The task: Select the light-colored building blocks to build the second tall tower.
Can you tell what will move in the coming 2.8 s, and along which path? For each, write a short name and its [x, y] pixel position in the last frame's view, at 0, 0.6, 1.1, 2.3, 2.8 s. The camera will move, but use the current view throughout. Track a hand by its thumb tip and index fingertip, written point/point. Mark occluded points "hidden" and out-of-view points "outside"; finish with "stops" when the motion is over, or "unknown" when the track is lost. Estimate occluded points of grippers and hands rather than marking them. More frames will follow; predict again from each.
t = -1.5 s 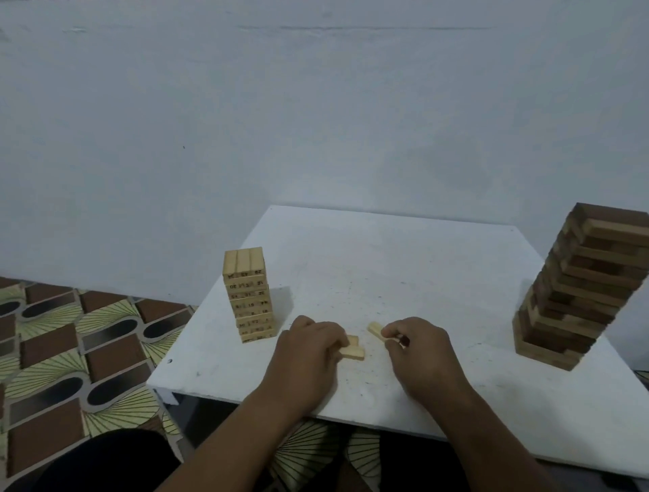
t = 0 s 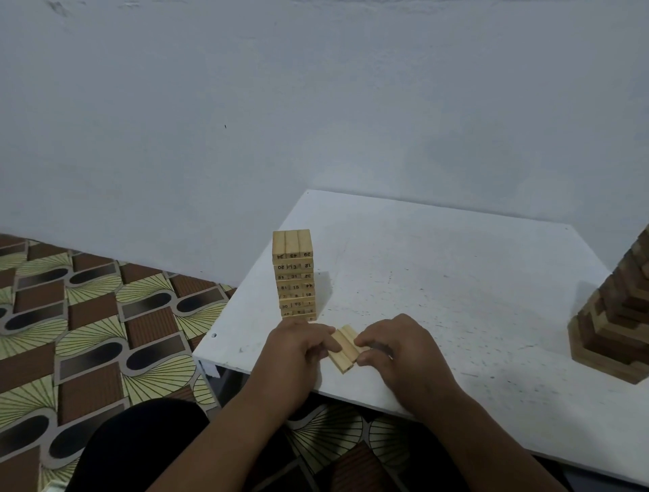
pair of light wooden blocks: [342, 352] [341, 353] [345, 353] [290, 223] [291, 236]
light wooden block: [353, 339] [352, 340] [346, 337] [288, 207] [289, 223]
left hand: [314, 345]/[334, 349] [311, 344]/[325, 347] [333, 364]/[338, 357] [272, 239]/[240, 219] [276, 245]/[246, 221]
right hand: [357, 350]/[352, 340] [355, 359]/[354, 350] [352, 375]/[359, 346] [310, 236]/[330, 205] [308, 246]/[326, 213]

